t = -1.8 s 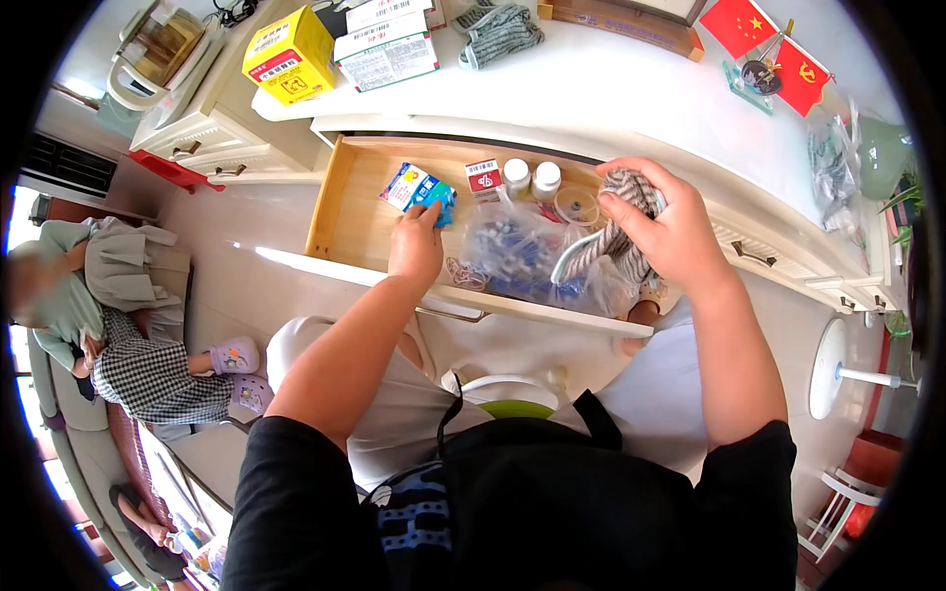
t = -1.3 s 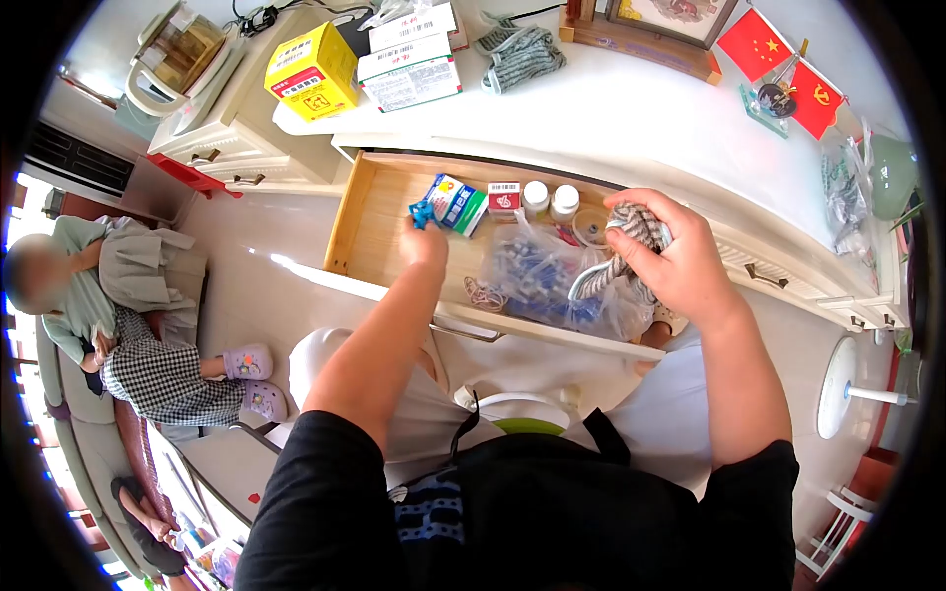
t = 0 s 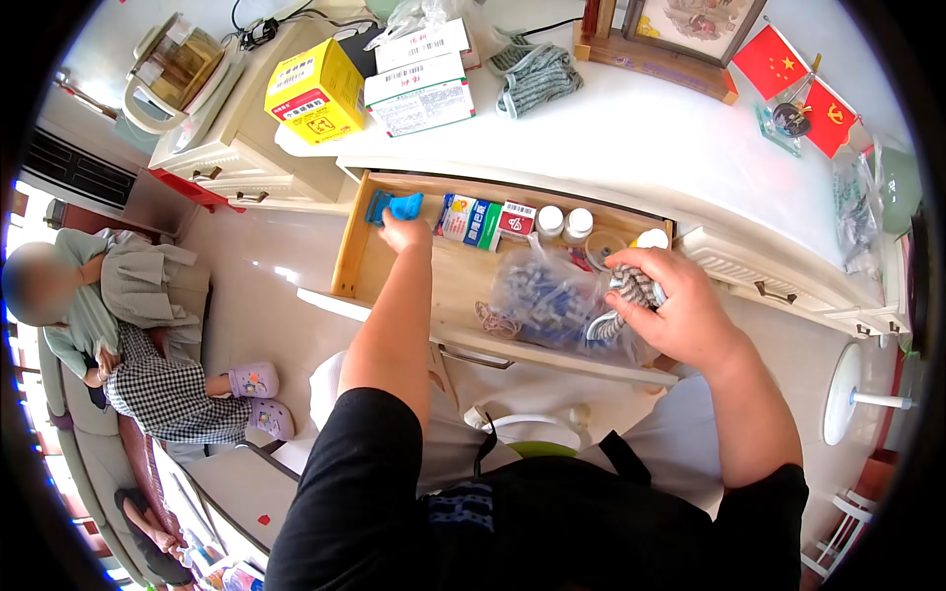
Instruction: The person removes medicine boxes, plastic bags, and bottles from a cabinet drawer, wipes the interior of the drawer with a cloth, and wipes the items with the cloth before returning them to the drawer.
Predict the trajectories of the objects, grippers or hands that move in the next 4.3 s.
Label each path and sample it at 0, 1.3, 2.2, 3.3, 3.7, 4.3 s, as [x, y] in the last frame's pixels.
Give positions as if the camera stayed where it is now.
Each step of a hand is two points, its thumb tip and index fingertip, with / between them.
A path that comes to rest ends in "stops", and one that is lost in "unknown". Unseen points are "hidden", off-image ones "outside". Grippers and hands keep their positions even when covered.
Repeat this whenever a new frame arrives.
brown striped cloth: [630, 293] [625, 300] [691, 257] [637, 270] [611, 308] [641, 294]
yellow medicine box: [316, 92] [321, 88] [440, 259] [581, 371] [535, 292] [570, 272]
blue plastic stand: [395, 207] [421, 216] stops
left hand: [414, 223]/[381, 205] [324, 111]/[276, 87] [468, 318]/[386, 217] [594, 442]/[572, 319] [556, 366]/[532, 299] [509, 326]/[491, 252]
right hand: [616, 301]/[620, 264] [608, 308]/[613, 271] [766, 217]/[724, 177] [661, 244]/[610, 249] [625, 265]/[575, 263] [632, 251]/[591, 247]

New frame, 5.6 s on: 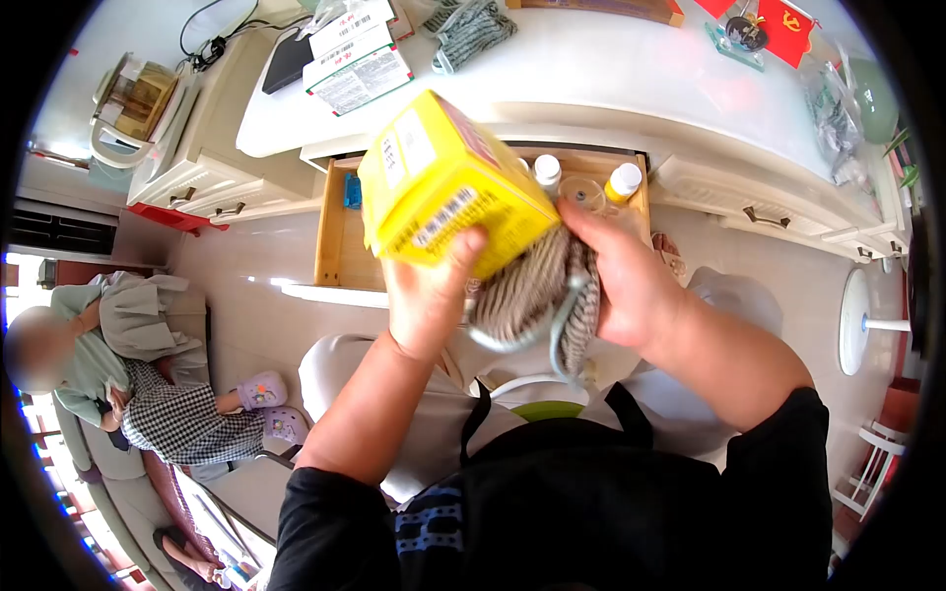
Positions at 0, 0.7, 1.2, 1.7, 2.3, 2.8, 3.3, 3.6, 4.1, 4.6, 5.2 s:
brown striped cloth: [535, 293] [626, 190] [625, 193] [620, 198] [583, 114] [524, 142] [555, 138] [532, 227] [475, 201] [550, 218] [512, 192]
yellow medicine box: [448, 189] [420, 224] [428, 234] [440, 221] stops
white medicine box with green and red trim: [358, 72] [358, 72] [358, 72] [358, 72] [498, 188] [505, 205] [514, 205] [470, 197] [475, 267] [538, 257] [484, 237]
left hand: [461, 227]/[433, 180] [420, 253]/[387, 201] [413, 270]/[410, 229] [337, 114]/[277, 93] [505, 230]/[453, 177] [511, 244]/[461, 194] [526, 249]/[491, 181] [478, 205]/[472, 178] [441, 200]/[477, 187] [510, 291]/[522, 220] [530, 254]/[458, 174]
right hand: [561, 194]/[516, 204] [664, 133]/[631, 132] [660, 139]/[628, 137] [654, 142]/[619, 143] [590, 198]/[567, 150] [556, 172]/[542, 138] [580, 145]/[544, 153] [531, 218]/[512, 210] [503, 280]/[489, 226] [565, 185]/[532, 212] [534, 243]/[518, 188]

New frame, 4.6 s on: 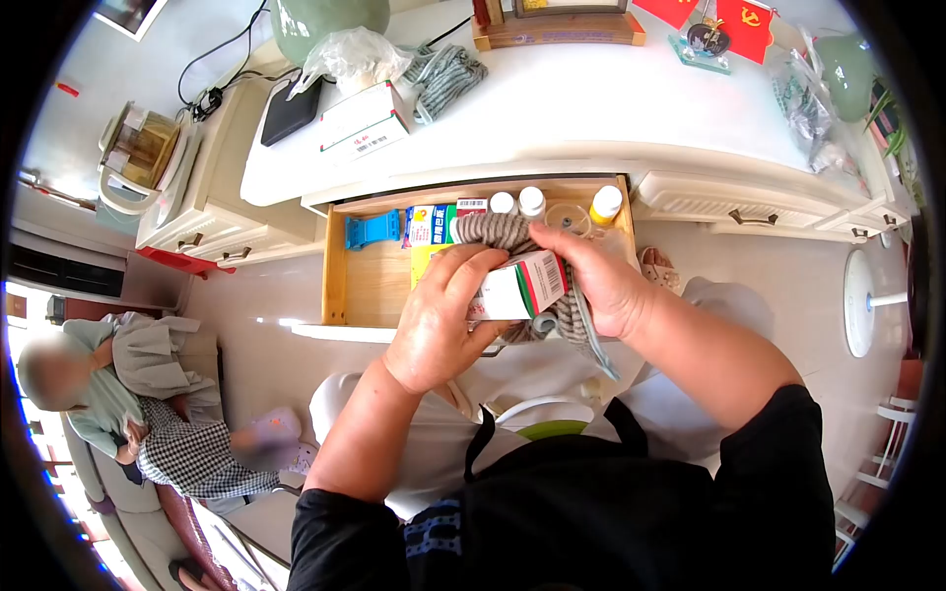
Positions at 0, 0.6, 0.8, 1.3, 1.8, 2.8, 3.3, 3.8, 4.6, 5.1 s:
brown striped cloth: [525, 251] [485, 232] [497, 214] [533, 195] [525, 309] [558, 244] [568, 242] [572, 198] [505, 185] [549, 155]
white medicine box with green and red trim: [517, 287] [468, 273] [513, 294] [526, 274] [445, 250] [406, 275] stops
white medicine box with green and red trim: [364, 120] [364, 120] [364, 120] [364, 120] [364, 120] [364, 120] [364, 120] [378, 167] [484, 259] [512, 243]
left hand: [496, 319]/[499, 256] [506, 286]/[442, 217] [543, 341]/[469, 230] [543, 341]/[511, 233] [445, 244]/[417, 217] [419, 279]/[401, 268] [349, 160]/[291, 130] [401, 208]/[334, 167] [515, 298]/[444, 234] [538, 299]/[467, 231]
right hand: [535, 219]/[508, 247] [507, 276]/[491, 227] [522, 246]/[500, 206] [546, 210]/[540, 194] [514, 255]/[502, 265] [583, 189]/[555, 192] [591, 187]/[560, 191] [606, 151]/[569, 146] [520, 223]/[510, 196] [551, 188]/[538, 178]

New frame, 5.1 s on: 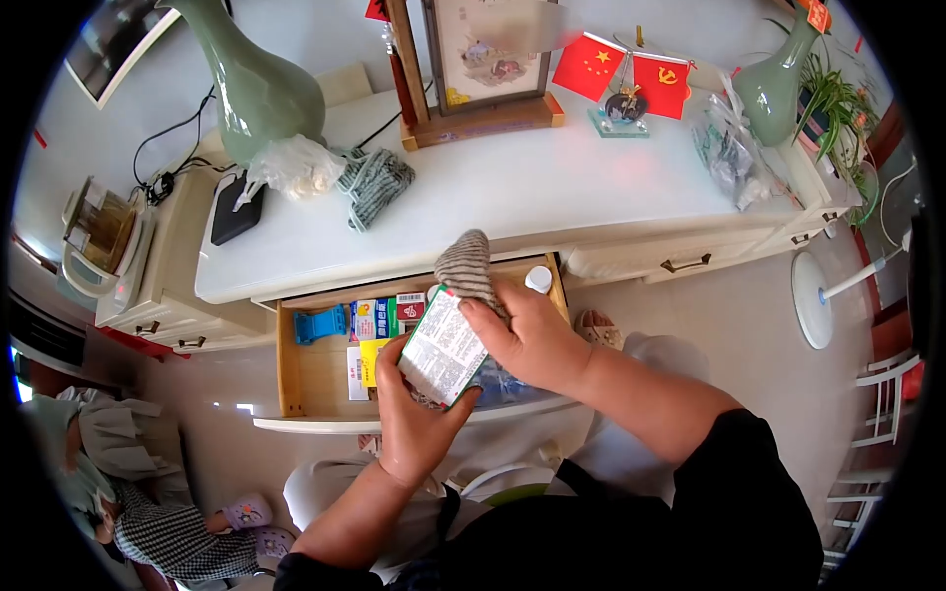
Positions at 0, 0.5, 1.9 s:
brown striped cloth: [469, 269] [435, 291] [401, 402]
white medicine box with green and red trim: [445, 347] [415, 350] hidden
left hand: [475, 392]/[404, 340] [435, 378]/[421, 334] [458, 406]/[456, 375]
right hand: [472, 302]/[461, 290] [441, 359]/[422, 321] [429, 400]/[419, 384]

